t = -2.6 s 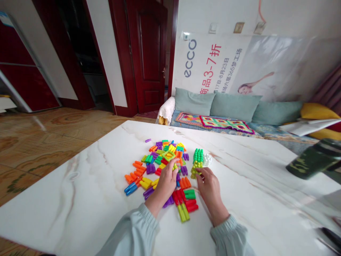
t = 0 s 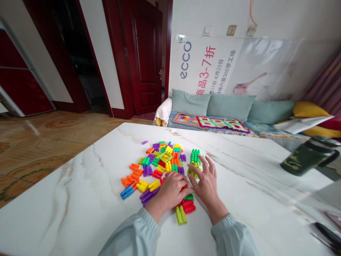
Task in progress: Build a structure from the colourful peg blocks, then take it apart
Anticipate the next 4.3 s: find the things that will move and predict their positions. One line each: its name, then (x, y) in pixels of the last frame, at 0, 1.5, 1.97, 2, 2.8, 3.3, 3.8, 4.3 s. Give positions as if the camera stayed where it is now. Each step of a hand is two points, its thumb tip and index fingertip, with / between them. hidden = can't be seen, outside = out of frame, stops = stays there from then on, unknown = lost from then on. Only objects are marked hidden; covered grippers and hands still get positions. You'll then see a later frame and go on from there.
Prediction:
purple peg block: (148, 171) (148, 171) (149, 171) (149, 171) (169, 174) (193, 169) (205, 166) (204, 166)
left hand: (194, 190)/(190, 187) (143, 167)/(144, 167) (152, 171)/(146, 167) (152, 171)/(146, 167) (172, 176)/(170, 173) (176, 177)/(178, 175) (172, 173)/(175, 174) (161, 169)/(163, 168)
right hand: (192, 173)/(189, 166) (183, 179)/(177, 178) (182, 180)/(176, 179) (181, 180)/(176, 179) (178, 182)/(177, 172) (195, 171)/(198, 164) (203, 166)/(207, 165) (204, 165)/(208, 164)

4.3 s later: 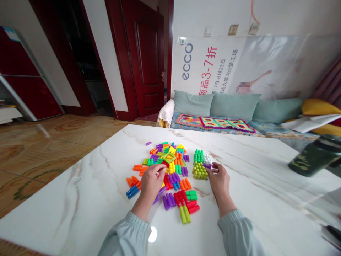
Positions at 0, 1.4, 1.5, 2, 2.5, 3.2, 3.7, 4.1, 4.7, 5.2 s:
purple peg block: (174, 178) (190, 172) (202, 169) (214, 168) (211, 171) stops
left hand: (164, 169)/(167, 168) (180, 177)/(181, 174) (179, 175)/(180, 173) (169, 168)/(170, 168) (169, 169)/(170, 169) (168, 168)/(169, 167) (168, 168)/(169, 168) (168, 169)/(170, 168) (166, 170)/(169, 171) (152, 160)/(156, 155)
right hand: (207, 165)/(212, 164) (191, 176)/(191, 172) (201, 170)/(202, 166) (218, 171)/(214, 166) (215, 172)/(213, 166) (174, 192)/(172, 193) (175, 192)/(171, 191) (175, 192)/(171, 192) (174, 190)/(172, 195) (176, 191)/(173, 194)

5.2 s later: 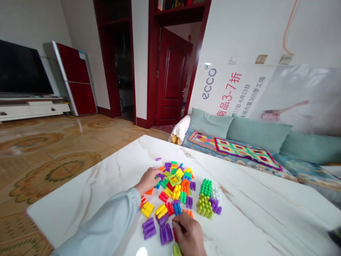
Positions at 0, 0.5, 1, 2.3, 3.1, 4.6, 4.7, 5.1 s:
purple peg block: (160, 176) (166, 185) (174, 199) (218, 212) (215, 209) (219, 213) (219, 213) hidden
purple peg block: (166, 233) (166, 233) (166, 233) (166, 233) (165, 231) (186, 221) (191, 218) (226, 219)
left hand: (158, 178)/(163, 174) (161, 184)/(166, 178) (171, 197)/(176, 191) (175, 208)/(178, 211) (170, 231)/(173, 222) (178, 221)/(191, 211) (180, 222)/(191, 211) (179, 218)/(188, 209)
right hand: (175, 222)/(172, 225) (176, 221)/(172, 226) (179, 218)/(181, 203) (225, 215)/(226, 209) (211, 214)/(210, 210) (183, 224)/(184, 215) (188, 221)/(190, 212) (223, 216)/(230, 218)

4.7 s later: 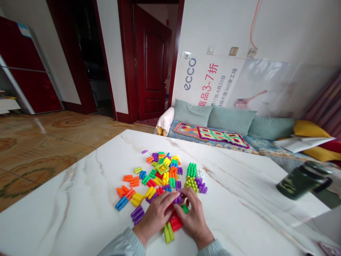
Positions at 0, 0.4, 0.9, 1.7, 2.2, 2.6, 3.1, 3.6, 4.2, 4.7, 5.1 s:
purple peg block: (180, 198) (209, 193) (206, 192) stops
left hand: (170, 205)/(179, 193) (169, 201)/(177, 192) (169, 202)/(177, 193) (170, 202)/(176, 203) (164, 164)/(169, 162) (169, 160)/(166, 155) (158, 164)/(160, 161) (153, 195)/(158, 177) (149, 205)/(153, 196) stops
right hand: (178, 202)/(179, 193) (206, 191)/(213, 191) (203, 191)/(208, 191) (177, 200)/(175, 203) (176, 200)/(176, 210) (175, 202)/(174, 211) (174, 199)/(175, 207) (174, 201)/(175, 208) (178, 204)/(176, 203) (181, 208)/(172, 204) (177, 211)/(170, 205)

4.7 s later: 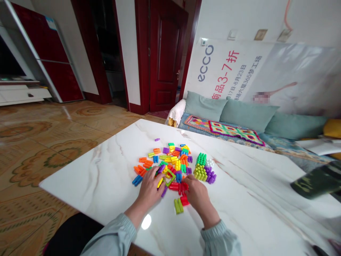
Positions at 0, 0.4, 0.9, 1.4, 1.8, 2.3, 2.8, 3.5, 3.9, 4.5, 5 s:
red peg block: (183, 188) (180, 188) (198, 180) (202, 185) (197, 183) (200, 181) (198, 182) (198, 179) stops
red peg block: hidden hidden hidden hidden hidden hidden (171, 169) (168, 169) (168, 171) (200, 189) (200, 186)
left hand: (162, 181)/(165, 177) (162, 181)/(166, 176) (162, 181)/(165, 177) (162, 181)/(166, 177) (162, 181)/(165, 178) (163, 181)/(165, 179) (168, 188)/(171, 179) (166, 186)/(169, 186) stops
right hand: (190, 189)/(182, 185) (186, 191)/(180, 186) (198, 178)/(199, 178) (202, 184)/(205, 185) (197, 182)/(198, 182) (202, 182)/(203, 180) (194, 181)/(193, 180) (171, 171)/(168, 169) (171, 171)/(169, 170) (203, 191)/(200, 189) (202, 187)/(200, 185)

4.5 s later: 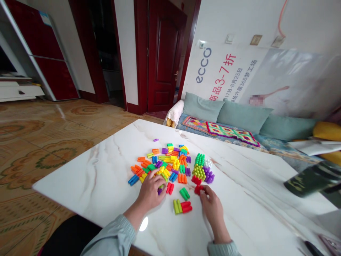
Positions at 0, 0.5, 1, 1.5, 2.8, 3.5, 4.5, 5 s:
red peg block: (199, 189) (199, 185) (197, 182) stops
blue peg block: (155, 160) (155, 160) (155, 160) (155, 160) (155, 159) (184, 187) (183, 186) (202, 186)
left hand: (165, 185)/(168, 187) (165, 185)/(168, 187) (165, 186)/(168, 187) (165, 185)/(168, 187) (154, 161)/(159, 157) (179, 187)/(186, 184) (180, 189)/(182, 185) (191, 230)/(191, 208)
right hand: (202, 190)/(198, 189) (201, 187)/(198, 184) (199, 185)/(199, 183) (195, 183)/(196, 182) (183, 188)/(181, 192) (185, 190)/(183, 185) (186, 190)/(185, 186) (202, 188)/(202, 186)

